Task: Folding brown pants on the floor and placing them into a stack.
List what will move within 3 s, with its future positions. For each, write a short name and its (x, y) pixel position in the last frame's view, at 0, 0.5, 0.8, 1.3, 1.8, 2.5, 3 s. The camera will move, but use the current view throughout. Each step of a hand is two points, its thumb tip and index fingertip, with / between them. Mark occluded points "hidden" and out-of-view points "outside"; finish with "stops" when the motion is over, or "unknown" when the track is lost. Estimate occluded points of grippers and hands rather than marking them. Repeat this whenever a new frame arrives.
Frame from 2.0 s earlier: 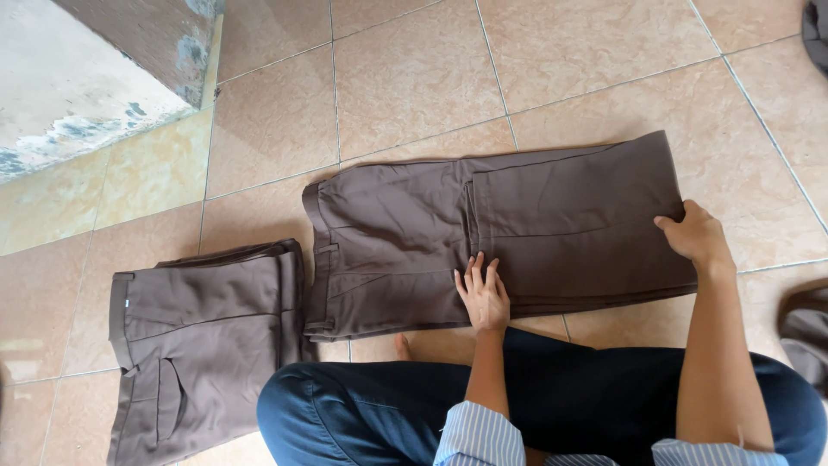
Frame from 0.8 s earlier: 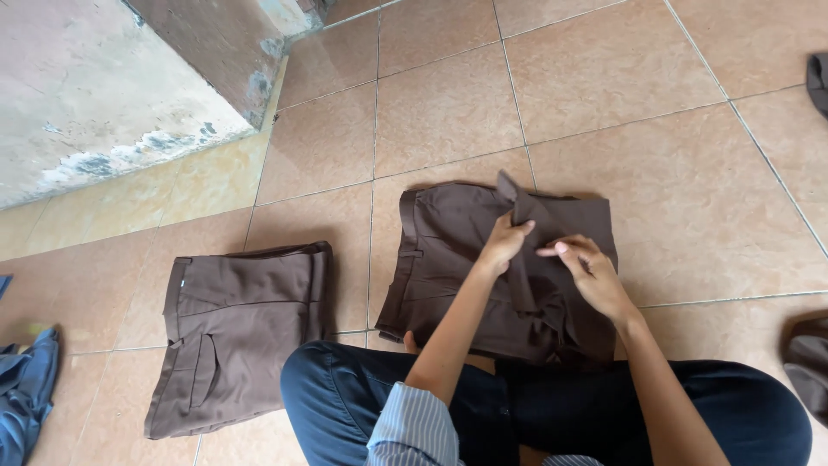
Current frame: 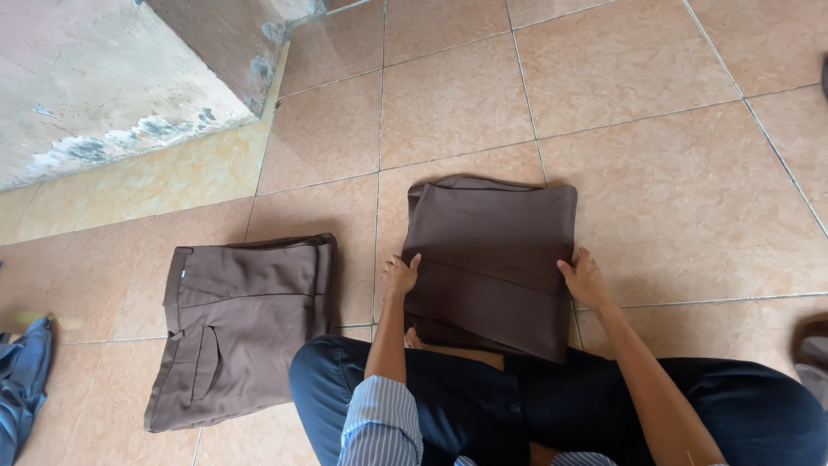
brown pants: (489, 265) (506, 251) (519, 238) (515, 260) (519, 261) (486, 269) (233, 282)
left hand: (416, 252)/(395, 258) (433, 246)/(423, 229) (406, 244)/(402, 231) (453, 265)/(431, 269) (453, 272)/(430, 269) (415, 228)/(408, 206) (143, 272)/(120, 259)
right hand: (560, 262)/(582, 251) (590, 243)/(590, 235) (629, 234)/(623, 230) (558, 261)/(561, 231) (592, 262)/(611, 240) (548, 266)/(547, 254) (292, 285)/(311, 265)

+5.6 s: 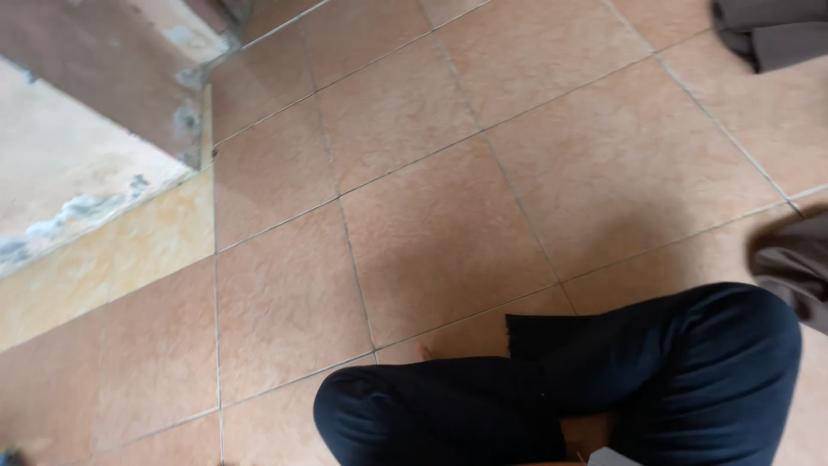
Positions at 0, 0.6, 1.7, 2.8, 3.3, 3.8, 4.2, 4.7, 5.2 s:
brown pants: (793, 259) (793, 259) (741, 308) (556, 313) (579, 287) (625, 271) (602, 267) (595, 260) (580, 263)

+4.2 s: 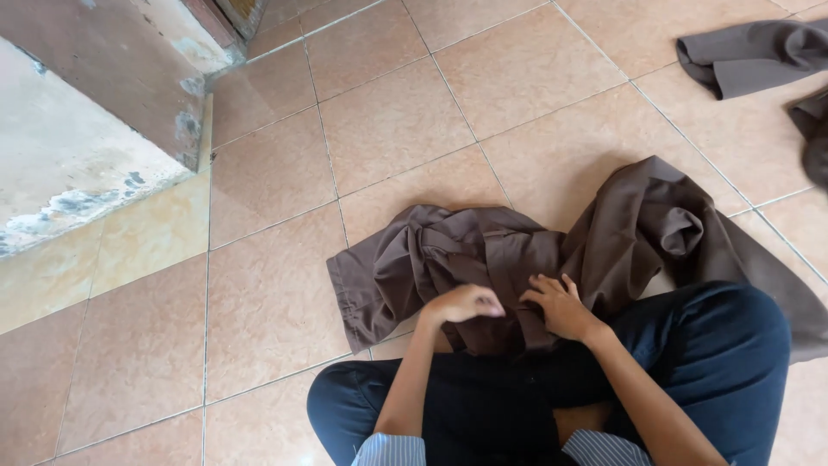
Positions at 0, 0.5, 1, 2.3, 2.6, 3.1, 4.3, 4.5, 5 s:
brown pants: (550, 265) (545, 258) (531, 264) (522, 257) (522, 257) (529, 251) (495, 246) (490, 244) (487, 252)
left hand: (495, 310)/(494, 301) (453, 280)/(443, 250) (469, 270)/(452, 259) (465, 263)/(450, 260) (453, 250)/(441, 246) (474, 261)/(485, 237) (349, 229)/(338, 231) (327, 228)/(313, 234) (309, 238)/(290, 246)
right hand: (551, 309)/(522, 289) (659, 236)/(682, 219) (547, 272)/(555, 242) (568, 233)/(590, 231) (587, 229)/(590, 231) (527, 255)/(523, 249) (559, 237)/(564, 239) (537, 257)/(539, 252) (468, 297)/(473, 282)

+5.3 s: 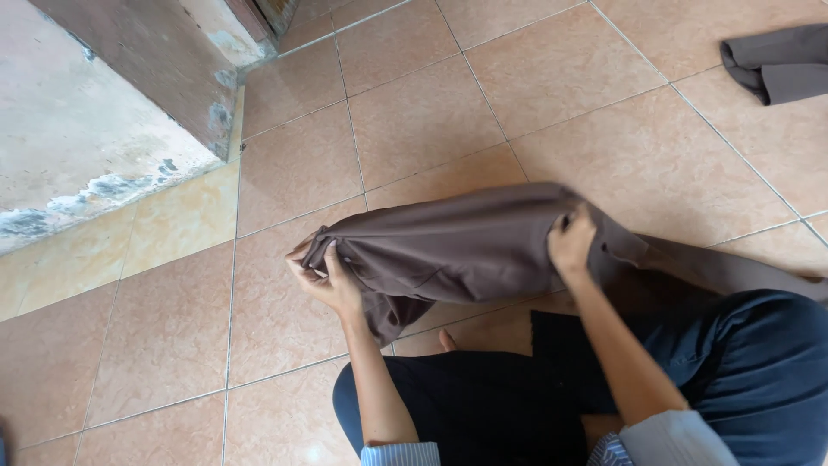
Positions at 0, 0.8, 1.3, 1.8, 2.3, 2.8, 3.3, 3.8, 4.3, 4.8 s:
brown pants: (505, 243) (540, 261) (522, 251) (506, 260) (578, 193) (582, 212) (569, 232) stops
left hand: (336, 233)/(321, 242) (350, 235)/(336, 243) (296, 245)/(280, 254) (260, 274)/(246, 285) (333, 231)/(319, 229) (423, 240)/(410, 225) (363, 233)/(349, 226) (389, 233)/(373, 225) (510, 245)/(497, 232) (466, 235)/(463, 226)
right hand: (561, 213)/(561, 211) (617, 284)/(619, 286) (612, 298)/(616, 224) (631, 233)/(639, 218) (784, 150)/(805, 133) (573, 271)/(566, 250) (560, 257)/(559, 259) (565, 300)/(556, 259) (507, 294)/(507, 274) (541, 273)/(532, 259)

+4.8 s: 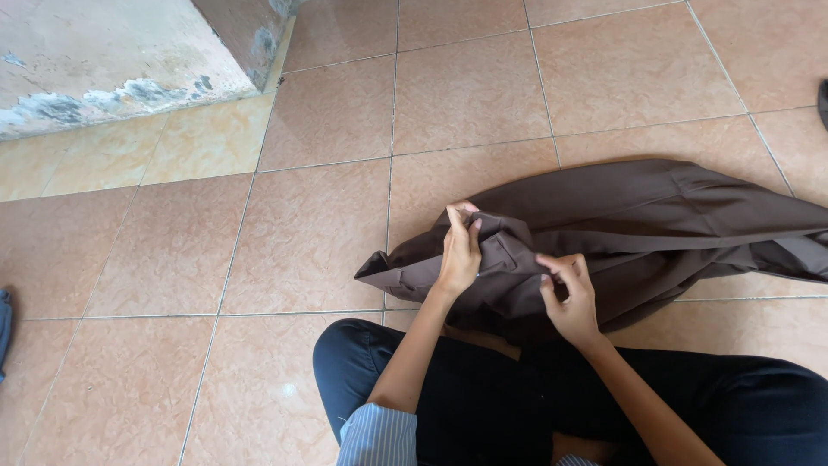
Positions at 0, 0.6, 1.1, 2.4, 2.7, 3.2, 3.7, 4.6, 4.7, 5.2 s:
brown pants: (582, 243) (584, 247) (580, 242) (579, 243) (565, 239) (513, 251) (498, 250) (486, 254) (487, 252) (503, 245)
left hand: (476, 223)/(475, 213) (481, 233)/(500, 237) (490, 290)/(509, 267) (485, 269)/(480, 249) (382, 204)/(367, 204) (292, 201)/(277, 213) (257, 224)/(246, 232) (250, 236)/(240, 239) (254, 235)/(246, 236) (262, 235)/(250, 236)
right hand: (542, 281)/(537, 265) (475, 338)/(475, 319) (501, 309)/(522, 279) (509, 293)/(531, 291) (530, 295)/(543, 268) (596, 289)/(599, 272) (690, 246)/(691, 236) (712, 258)/(698, 242) (688, 249)/(684, 237) (650, 216)/(665, 189)

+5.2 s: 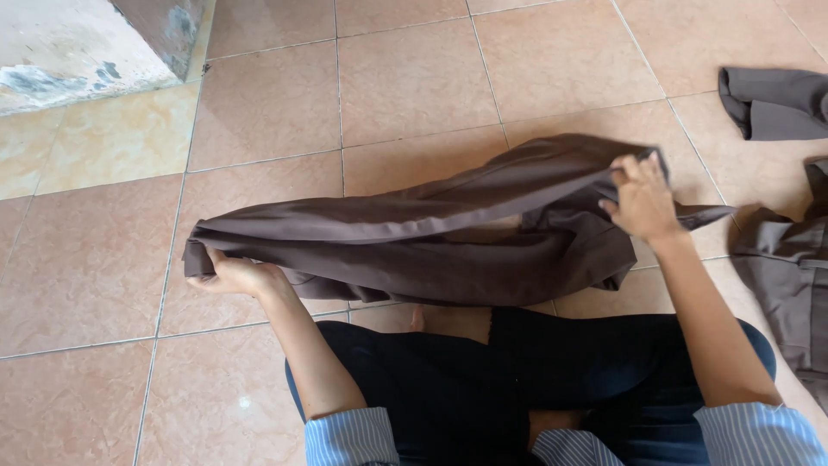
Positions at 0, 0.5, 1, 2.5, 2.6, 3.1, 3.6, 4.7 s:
brown pants: (479, 239) (468, 241) (522, 233) (589, 192) (577, 138) (571, 224) (586, 227) (552, 222)
left hand: (211, 250)/(195, 252) (214, 253)/(203, 258) (220, 237)/(199, 241) (390, 186)/(411, 175) (364, 189)/(408, 173) (398, 196)/(389, 202) (424, 212)/(403, 206) (323, 200)/(302, 207)
right hand: (604, 202)/(615, 177) (662, 206)/(655, 198) (813, 163)/(803, 165) (471, 31)/outside (439, 112)/(416, 85) (487, 191)/(492, 182) (531, 152)/(534, 159) (455, 265)/(451, 236)

